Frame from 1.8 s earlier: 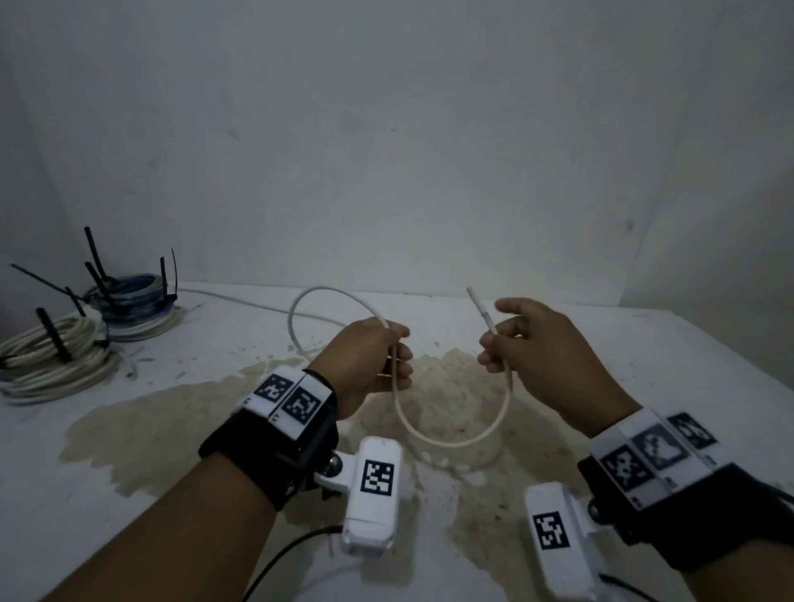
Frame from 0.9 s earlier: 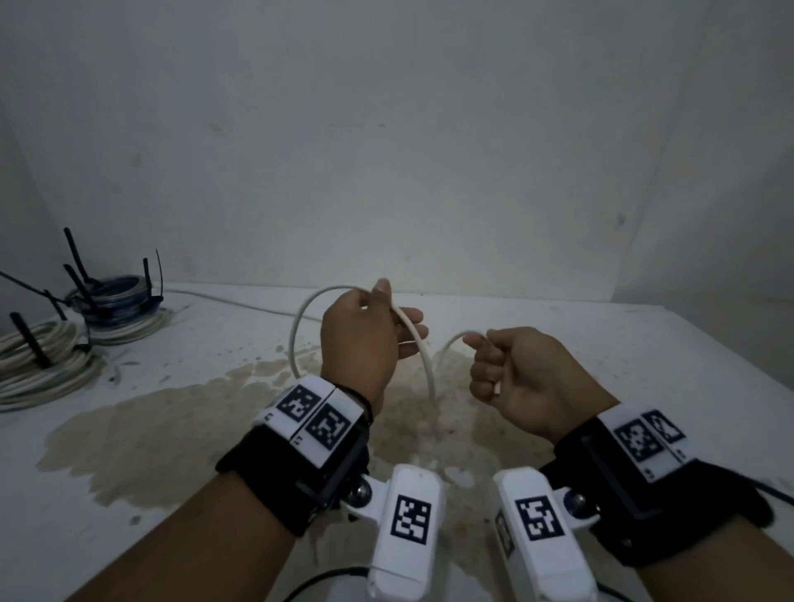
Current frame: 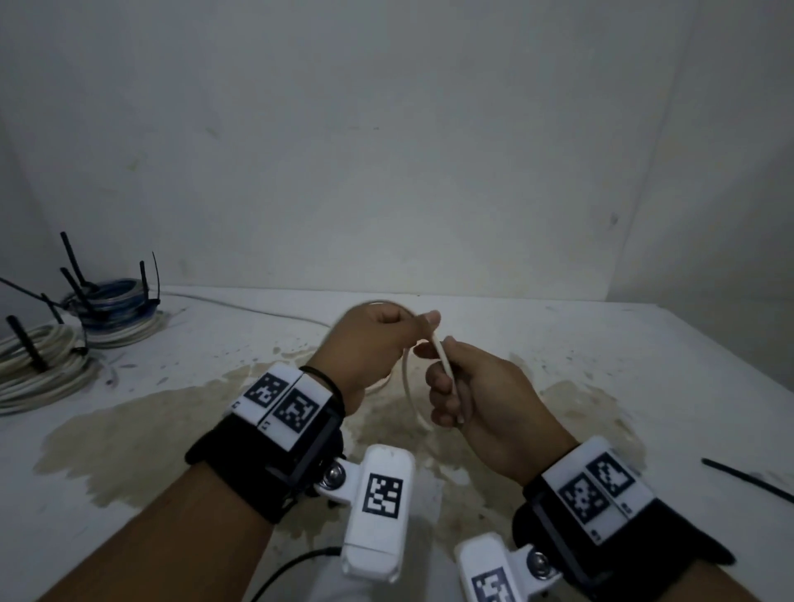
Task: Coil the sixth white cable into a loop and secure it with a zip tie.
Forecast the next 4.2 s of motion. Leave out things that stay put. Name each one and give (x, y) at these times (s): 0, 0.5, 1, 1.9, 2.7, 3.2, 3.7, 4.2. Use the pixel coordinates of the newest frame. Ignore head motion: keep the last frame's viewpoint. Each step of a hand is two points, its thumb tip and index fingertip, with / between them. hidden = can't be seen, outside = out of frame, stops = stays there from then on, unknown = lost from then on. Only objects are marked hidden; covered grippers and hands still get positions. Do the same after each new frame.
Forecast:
white cable: (440, 357) (456, 372) (448, 372) (469, 322) (575, 293) (532, 327) (476, 361) (463, 353)
left hand: (441, 313)/(428, 340) (460, 338)/(441, 362) (437, 310)/(427, 334) (442, 271)/(437, 257) (466, 334)/(456, 341) (506, 391)/(499, 385) (471, 319)/(457, 332) (455, 353)/(454, 334)
right hand: (443, 335)/(413, 353) (444, 340)/(429, 352) (448, 353)/(424, 367) (503, 311)/(497, 326) (619, 258)/(617, 249) (567, 292)/(569, 284) (458, 325)/(439, 345) (476, 304)/(460, 323)

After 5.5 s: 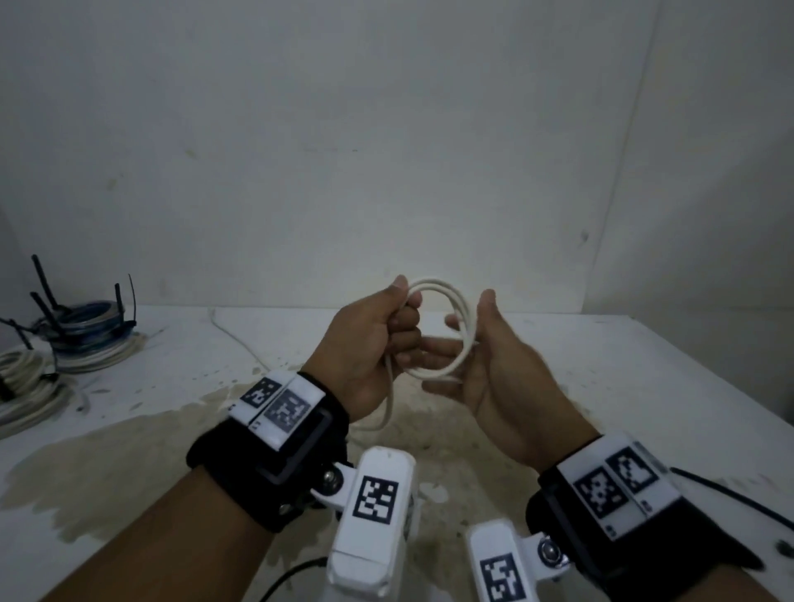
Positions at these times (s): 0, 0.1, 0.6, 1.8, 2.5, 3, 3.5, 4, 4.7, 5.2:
white cable: (434, 326) (418, 310) (301, 294) (266, 325) (231, 323) (225, 346) (284, 365) (287, 348) (307, 329) (345, 347)
left hand: (402, 272)/(417, 300) (380, 261)/(398, 285) (256, 247)/(262, 265) (254, 317)/(290, 344) (192, 280)/(217, 298) (169, 288)/(190, 315) (252, 330)/(273, 362) (276, 323)/(306, 342) (272, 309)/(287, 315) (307, 324)/(322, 334)
right hand: (472, 298)/(424, 325) (429, 329)/(380, 363) (409, 435)/(426, 466) (269, 326)/(273, 344) (220, 405)/(238, 424) (302, 419)/(330, 446) (367, 308)/(374, 336) (293, 325)/(266, 336) (345, 398)/(353, 397) (384, 350)/(378, 329)

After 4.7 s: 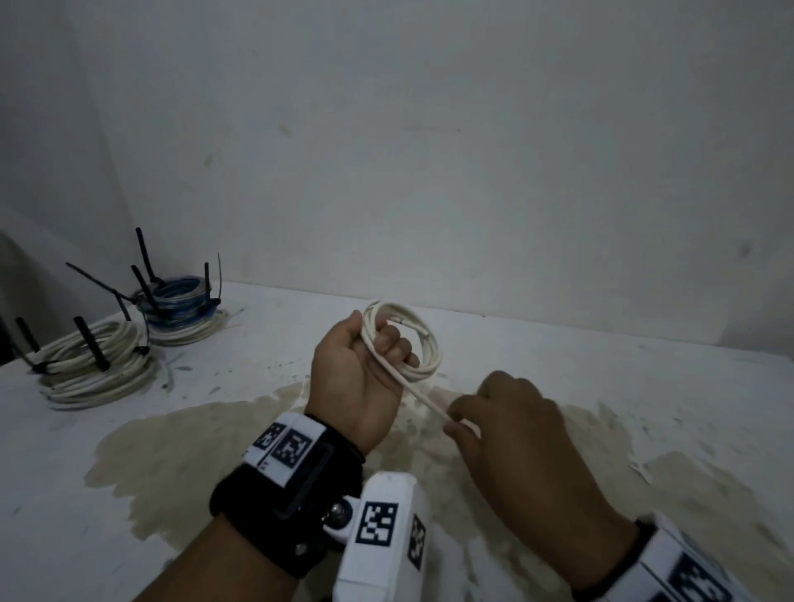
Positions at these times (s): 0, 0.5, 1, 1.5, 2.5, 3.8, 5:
white cable: (401, 343) (441, 368) (453, 396) (464, 440) (581, 472) (546, 445) (503, 424)
black zip tie: hidden hidden hidden hidden outside (662, 438) (500, 389)
left hand: (361, 313)/(380, 325) (399, 335)/(417, 352) (419, 361)/(440, 382) (467, 374)/(475, 372) (560, 395)/(588, 407) (505, 390)/(524, 385) (482, 373)/(503, 377)
right hand: (438, 432)/(448, 432) (487, 377)/(482, 351) (492, 371)/(482, 343) (475, 392)/(449, 380) (589, 396)/(564, 399) (640, 429)/(638, 451) (501, 411)/(495, 402)

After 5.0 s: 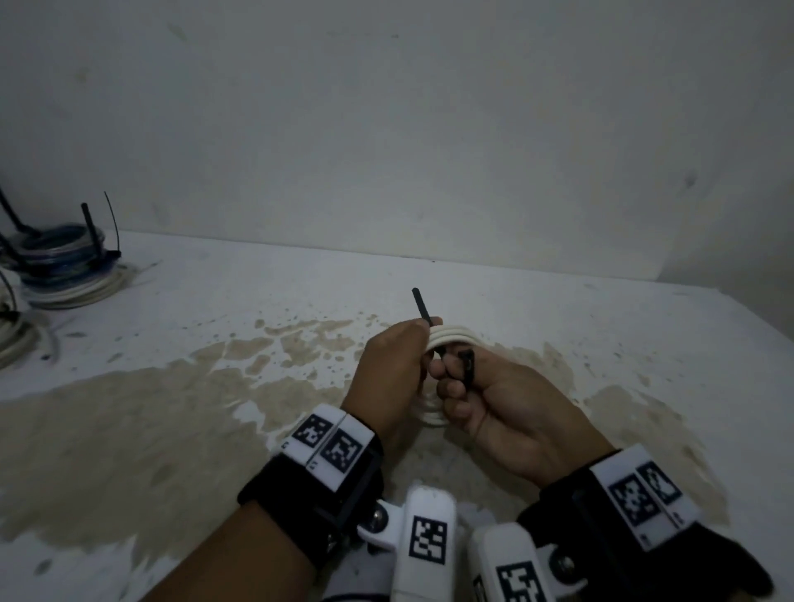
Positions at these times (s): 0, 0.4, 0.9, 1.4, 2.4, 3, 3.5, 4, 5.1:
white cable: (444, 372) (422, 396) (440, 409) (446, 411) (463, 408) (466, 408) (470, 414) (474, 422) (476, 426)
black zip tie: (432, 335) (410, 338) (451, 346) (463, 348) (483, 353) (480, 343) (483, 352) (492, 351) (505, 341)
left hand: (421, 320)/(445, 323) (411, 319)/(424, 335) (434, 329)/(452, 308) (437, 335)/(457, 328) (461, 341)/(473, 361) (461, 325)/(480, 331) (461, 333)/(470, 338) (456, 339)/(495, 344) (484, 342)/(491, 342)
right hand: (440, 360)/(432, 350) (434, 351)/(420, 351) (469, 332)/(461, 309) (479, 326)/(467, 310) (480, 325)/(468, 338) (481, 315)/(470, 309) (482, 320)/(478, 314) (493, 308)/(481, 314) (497, 310)/(489, 315)

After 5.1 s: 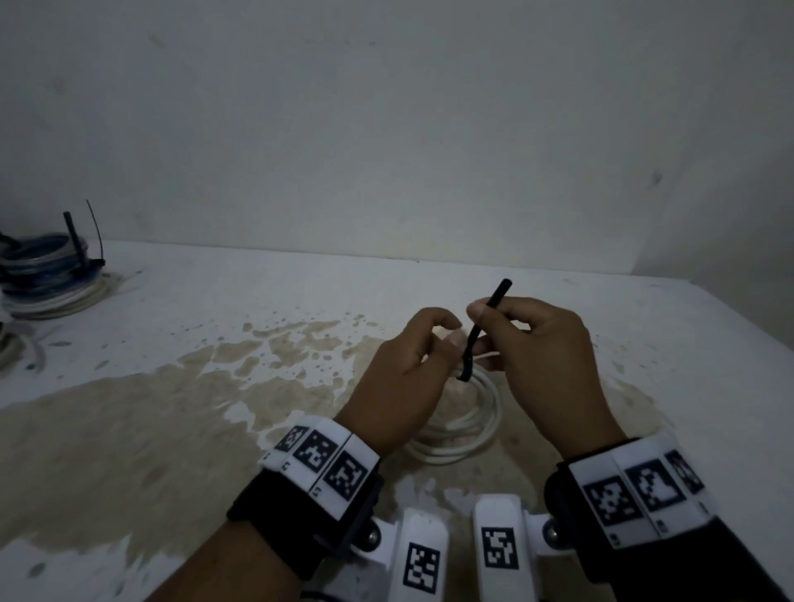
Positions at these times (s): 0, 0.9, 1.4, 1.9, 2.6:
white cable: (459, 413) (362, 379) (144, 416) outside outside
black zip tie: (479, 328) (302, 295) (42, 335) outside outside
left hand: (464, 333)/(471, 334) (323, 313)/(334, 305) (88, 363)/(90, 346) outside outside
right hand: (475, 302)/(468, 307) (371, 320)/(372, 367) (121, 340)/(152, 392) outside outside

